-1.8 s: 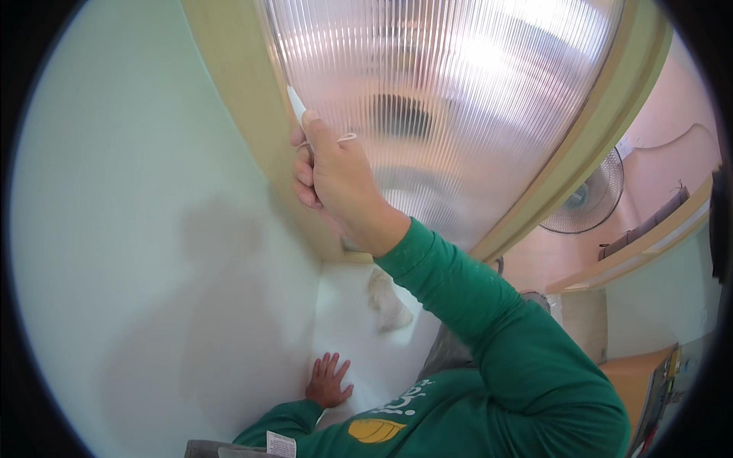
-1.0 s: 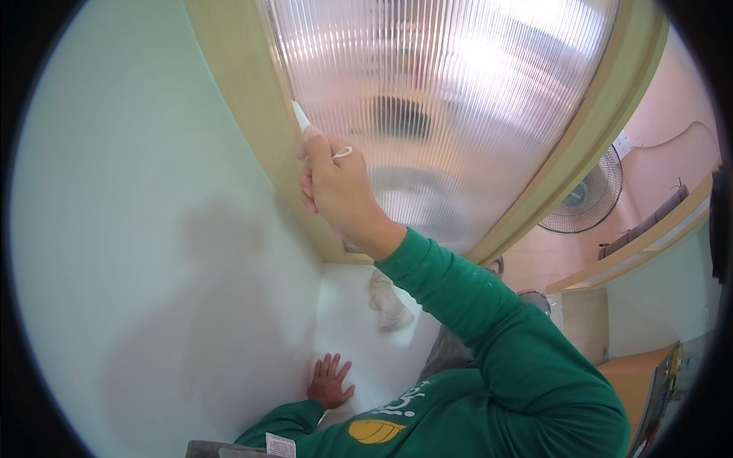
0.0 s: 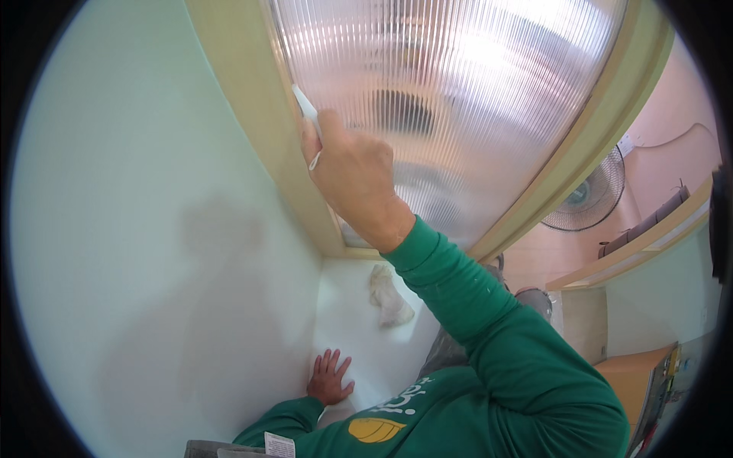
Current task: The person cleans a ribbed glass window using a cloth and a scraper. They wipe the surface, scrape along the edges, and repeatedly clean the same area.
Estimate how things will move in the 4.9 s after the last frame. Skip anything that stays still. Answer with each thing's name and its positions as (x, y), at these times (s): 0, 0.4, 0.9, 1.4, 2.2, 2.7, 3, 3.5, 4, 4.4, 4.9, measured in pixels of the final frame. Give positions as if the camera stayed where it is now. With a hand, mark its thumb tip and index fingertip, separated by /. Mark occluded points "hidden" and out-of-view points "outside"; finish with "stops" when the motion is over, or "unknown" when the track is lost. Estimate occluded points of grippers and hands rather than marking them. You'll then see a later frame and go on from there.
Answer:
white plastic nozzle-shaped scraper: (309, 111) (300, 113) (307, 105) (309, 103) (322, 108) (301, 65) (313, 118) (308, 109) (303, 105) stops
right hand: (311, 128)/(330, 144) (324, 148)/(319, 110) (336, 141)/(327, 101) (338, 138)/(331, 100) (327, 126)/(343, 128) (302, 83)/(320, 95) (322, 118)/(313, 144) (318, 108)/(305, 123) (313, 113)/(305, 119) (313, 117)/(306, 124) (312, 118)/(303, 124)

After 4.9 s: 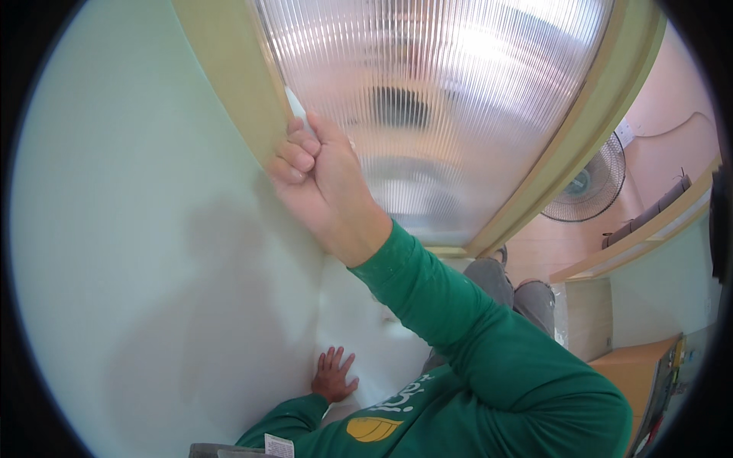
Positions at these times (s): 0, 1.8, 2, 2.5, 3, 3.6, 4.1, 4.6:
white plastic nozzle-shaped scraper: (299, 111) (293, 97) (298, 98) (367, 204) (329, 153) (316, 167) stops
right hand: (311, 119)/(302, 125) (308, 106)/(292, 123) (311, 101)/(293, 115) (368, 206)/(361, 218) (338, 160)/(338, 181) (326, 165)/(312, 184) stops

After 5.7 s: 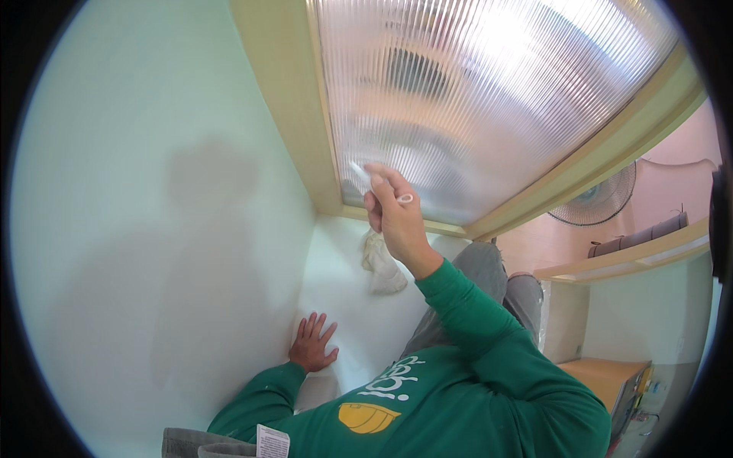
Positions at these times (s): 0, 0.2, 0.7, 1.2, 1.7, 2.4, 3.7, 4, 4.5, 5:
white plastic nozzle-shaped scraper: (363, 177) (376, 201) (352, 184) (339, 161) (332, 154) (332, 137) (331, 114) (330, 108) (328, 64) (334, 40)
right hand: (373, 178)/(361, 173) (370, 207)/(360, 191) (356, 190)/(345, 186) (341, 143)/(327, 154) (338, 133)/(324, 151) (338, 122)/(322, 140) (337, 103)/(320, 121) (337, 94)/(319, 114) (336, 49)/(313, 70) (338, 9)/(319, 34)

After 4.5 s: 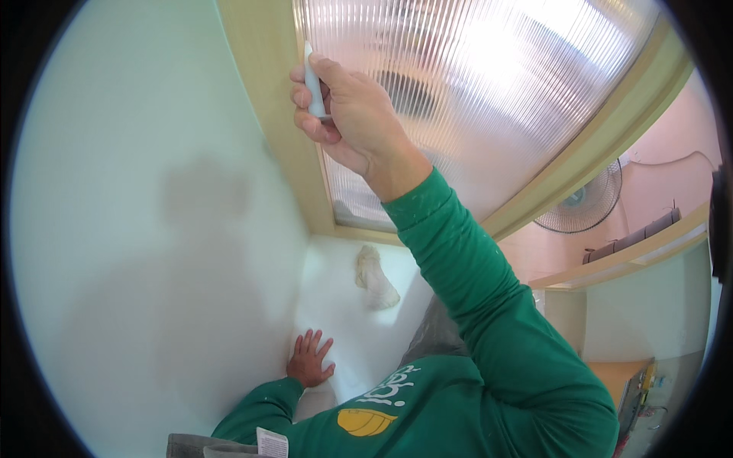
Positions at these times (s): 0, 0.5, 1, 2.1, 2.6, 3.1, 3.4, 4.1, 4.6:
white plastic nozzle-shaped scraper: (313, 84) (318, 59) (331, 69) (355, 155) (452, 281) (518, 262) (526, 267) (538, 265) (530, 260)
off-white cloth: (374, 279) (374, 279) (374, 279) (374, 279) (374, 279) (371, 266) (379, 246) (366, 181) (349, 96)
left hand: (333, 366)/(330, 340) (334, 364)/(331, 339) (337, 359)/(335, 335) (337, 358)/(335, 333) (331, 337)/(323, 316) (377, 276)/(372, 267) (354, 243)/(345, 234) outside (378, 99)/(332, 76)
right hand: (320, 68)/(299, 89) (321, 29)/(303, 54) (336, 35)/(315, 61) (352, 136)/(341, 157) (450, 265)/(443, 278) (524, 247)/(514, 257) (531, 255)/(522, 261) (544, 252)/(535, 257) (536, 246)/(526, 254)

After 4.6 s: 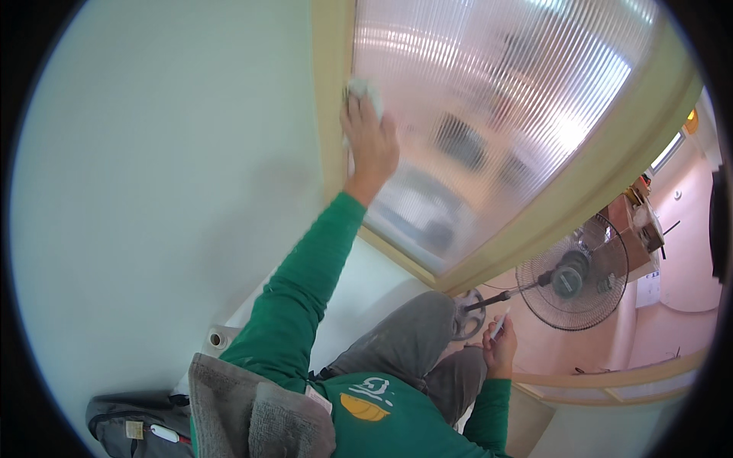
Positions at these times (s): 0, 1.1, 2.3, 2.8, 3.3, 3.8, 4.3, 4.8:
white plastic nozzle-shaped scraper: (499, 326) (478, 335) (488, 341) (490, 342) (488, 343) (482, 346) (481, 343) (481, 333)
off-white cloth: (362, 97) (363, 121) (366, 90) (377, 99) (375, 105) (374, 119) (377, 103) (377, 110)
left hand: (393, 112)/(365, 85) (375, 134)/(366, 106) (383, 108)/(366, 81) (383, 104)/(364, 75) (374, 103)/(349, 75) (372, 117)/(348, 90) (376, 104)/(352, 74) (376, 111)/(351, 82)
right hand: (511, 315)/(498, 319) (491, 324)/(478, 330) (499, 331)/(488, 334) (499, 331)/(487, 334) (498, 333)/(486, 336) (492, 333)/(479, 337) (488, 334)/(476, 335) (489, 324)/(475, 323)

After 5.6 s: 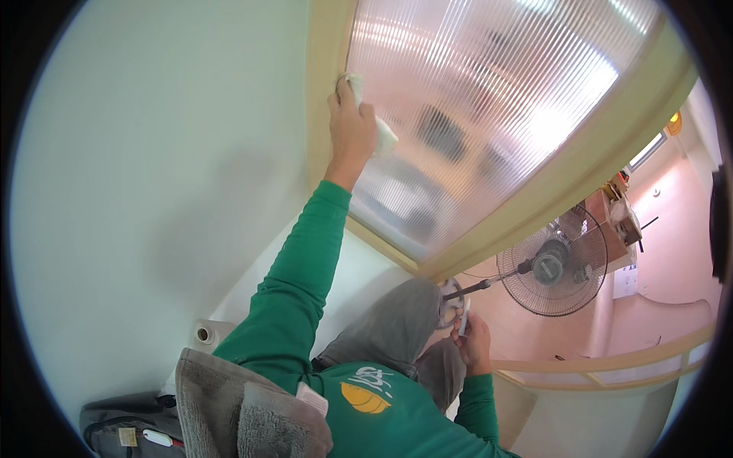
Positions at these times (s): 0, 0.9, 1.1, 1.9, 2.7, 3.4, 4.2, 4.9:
white plastic nozzle-shaped scraper: (464, 319) (459, 323) (461, 326) (463, 322) (461, 324) (452, 314) (442, 308) (391, 263)
off-white cloth: (369, 112) (366, 136) (374, 105) (381, 92) (353, 201) (368, 131) (323, 258) (326, 260)
left hand: (364, 97)/(342, 71) (360, 125)/(338, 100) (367, 102)/(345, 74) (376, 80)/(361, 57) (345, 189)/(329, 174) (374, 132)/(351, 104) (325, 251)/(316, 236) (289, 299)/(296, 273)
right hand: (472, 312)/(459, 313) (467, 316)/(453, 319) (469, 318)/(455, 320) (471, 314)/(458, 317) (469, 316)/(456, 318) (461, 304)/(444, 307) (447, 299)/(434, 302) (393, 250)/(382, 254)

